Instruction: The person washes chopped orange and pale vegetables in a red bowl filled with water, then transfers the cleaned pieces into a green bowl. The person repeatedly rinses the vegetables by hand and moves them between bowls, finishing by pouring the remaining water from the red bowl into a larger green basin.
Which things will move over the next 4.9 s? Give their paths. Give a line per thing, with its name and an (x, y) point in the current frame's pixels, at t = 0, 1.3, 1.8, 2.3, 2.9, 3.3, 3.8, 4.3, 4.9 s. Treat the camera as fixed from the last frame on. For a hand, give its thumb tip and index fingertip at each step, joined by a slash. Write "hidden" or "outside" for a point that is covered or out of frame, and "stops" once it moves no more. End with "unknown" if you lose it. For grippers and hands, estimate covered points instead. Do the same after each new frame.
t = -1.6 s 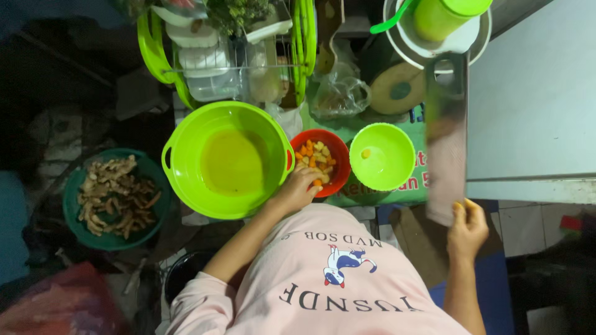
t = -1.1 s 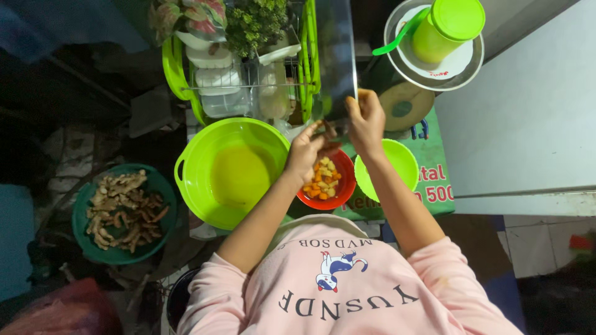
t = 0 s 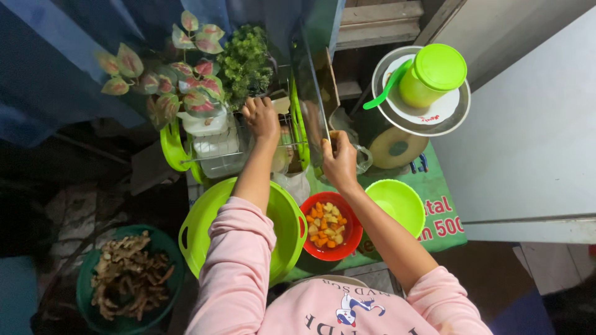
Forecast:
steel cutting board: (311, 93) (314, 99) (304, 182) stops
red bowl: (329, 226) (329, 226) (329, 226) (329, 226) (329, 226) (329, 226) (325, 239) (327, 234) (336, 241)
small green bowl: (393, 212) (393, 212) (393, 212) (393, 212) (393, 212) (393, 212) (392, 229) (422, 225) (421, 240)
chopped carrot and potato pieces: (326, 224) (326, 224) (326, 224) (326, 224) (326, 224) (326, 224) (323, 234) (324, 234) (331, 239)
left hand: (267, 105)/(266, 104) (274, 116)/(274, 113) (277, 187)/(275, 174) (261, 236)/(259, 229) (266, 236)/(266, 225) (284, 247)/(285, 231) (335, 275)/(336, 260) (340, 269)/(340, 267) (362, 271)/(360, 267)
right hand: (324, 140)/(329, 137) (318, 146)/(333, 131) (282, 200)/(275, 184) (272, 232)/(274, 223) (276, 235)/(269, 225) (290, 250)/(285, 230) (371, 266)/(375, 249) (429, 267)/(427, 265) (406, 277)/(404, 269)

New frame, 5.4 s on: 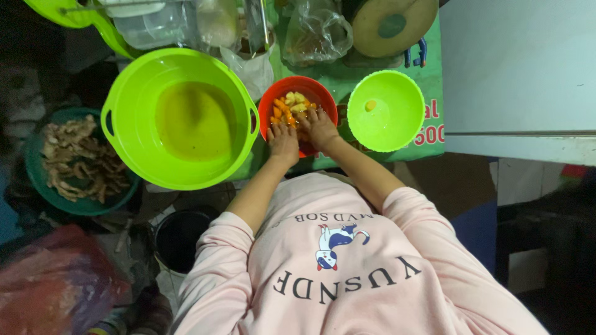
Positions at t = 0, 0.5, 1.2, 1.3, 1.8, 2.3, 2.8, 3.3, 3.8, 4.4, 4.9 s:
pale potato chunk: hidden hidden hidden hidden hidden (308, 118) (343, 103) (364, 115) stops
pale potato chunk: hidden hidden hidden hidden hidden hidden (350, 105) (393, 114) (383, 113) stops
left hand: (293, 145)/(290, 124) (289, 128)/(286, 121) (299, 137)/(289, 108) (300, 138)/(291, 110) (293, 130)/(293, 121) (290, 122)/(287, 116) (291, 130)/(285, 123) stops
right hand: (313, 143)/(299, 116) (316, 119)/(311, 105) (306, 131)/(306, 128) (306, 133)/(305, 128) (304, 134)/(301, 120) (309, 112)/(300, 113) (350, 104)/(348, 98) (388, 119)/(392, 111) (396, 111)/(393, 103) (308, 132)/(300, 121) (307, 134)/(301, 127)

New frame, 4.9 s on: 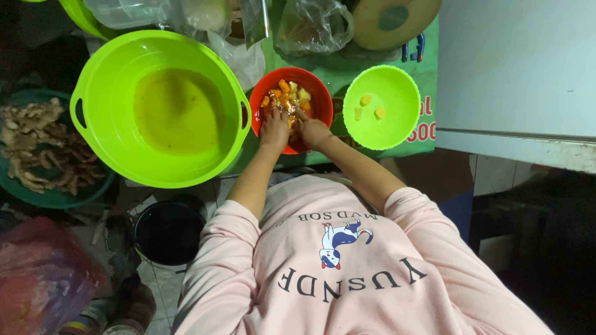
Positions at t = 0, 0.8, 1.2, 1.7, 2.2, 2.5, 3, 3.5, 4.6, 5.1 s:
pale potato chunk: hidden hidden (310, 121) (375, 116) (372, 116) (371, 116) (371, 116) (371, 116) (371, 116) hidden
pale potato chunk: hidden hidden hidden hidden hidden hidden hidden hidden (321, 112) (377, 117)
left hand: (285, 126)/(282, 117) (294, 160)/(283, 130) (296, 154)/(283, 127) (298, 154)/(286, 126) (299, 154)/(286, 130) (292, 141)/(283, 120) (283, 121)/(283, 112) (283, 126)/(284, 118) (282, 135)/(282, 126) (282, 135)/(282, 126)
right hand: (302, 131)/(295, 123) (313, 128)/(302, 115) (314, 128)/(312, 112) (375, 123)/(379, 112) (357, 108)/(354, 98) (303, 124)/(302, 116) (301, 120)/(299, 111) (296, 129)/(296, 110) (322, 120)/(322, 107) (380, 120)/(382, 112)

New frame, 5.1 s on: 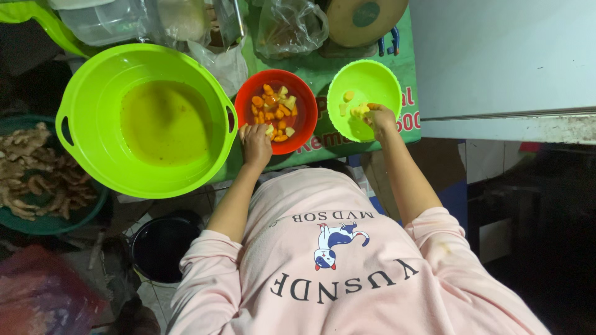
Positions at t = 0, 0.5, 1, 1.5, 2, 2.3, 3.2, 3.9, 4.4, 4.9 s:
pale potato chunk: (361, 110) (348, 101) (348, 101) (348, 101) (348, 101) (348, 101) hidden hidden hidden hidden
left hand: (269, 136)/(267, 126) (273, 132)/(266, 123) (284, 149)/(269, 131) (281, 155)/(267, 136) (282, 153)/(268, 131) (282, 153)/(267, 132) (282, 154)/(267, 132) (282, 156)/(269, 134) stops
right hand: (366, 112)/(366, 104) (301, 121)/(297, 105) (284, 127)/(285, 115) (287, 116)/(281, 104) (297, 115)/(288, 107) (294, 124)/(286, 118) (348, 99)/(346, 87) (286, 122)/(277, 112) (291, 120)/(281, 108) (294, 124)/(283, 114)

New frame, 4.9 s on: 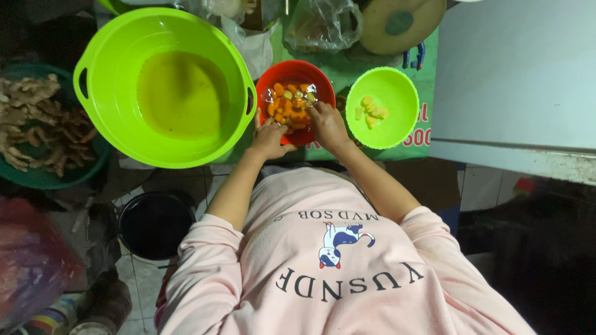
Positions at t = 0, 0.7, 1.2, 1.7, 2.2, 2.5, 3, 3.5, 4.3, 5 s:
pale potato chunk: (310, 105) (378, 108) (375, 112) (375, 112) (375, 112) (375, 112) (375, 112) hidden hidden hidden
pale potato chunk: hidden hidden hidden hidden hidden hidden (306, 107) (371, 111) stops
right hand: (315, 121)/(307, 110) (378, 111)/(383, 103) (312, 110)/(307, 100) (298, 126)/(301, 113) (304, 119)/(301, 110) (307, 111)/(299, 96) (306, 119)/(303, 106) (368, 111)/(372, 105) (397, 115)/(400, 110) (299, 114)/(286, 90)

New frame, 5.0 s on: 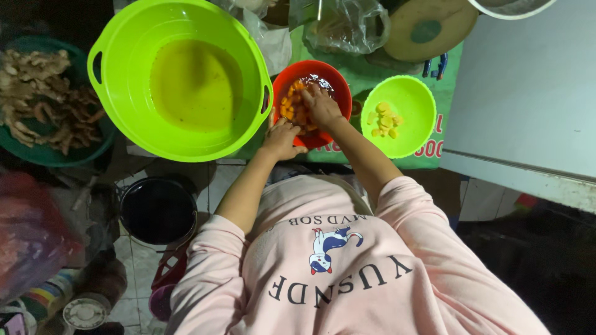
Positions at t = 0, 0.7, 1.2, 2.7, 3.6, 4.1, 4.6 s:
chopped carrot and potato pieces: (295, 103) (295, 102) (296, 104) (299, 113) (300, 109) stops
left hand: (306, 150)/(298, 133) (307, 151)/(300, 130) (305, 153)/(299, 130) (302, 143)/(295, 136) (307, 129)/(308, 124) (297, 120)/(296, 118) (311, 131)/(307, 125)
right hand: (311, 116)/(300, 91) (307, 126)/(300, 94) (309, 123)/(308, 105) (394, 130)/(396, 122) (410, 146)/(411, 141) (401, 149)/(402, 144) (380, 145)/(383, 139)

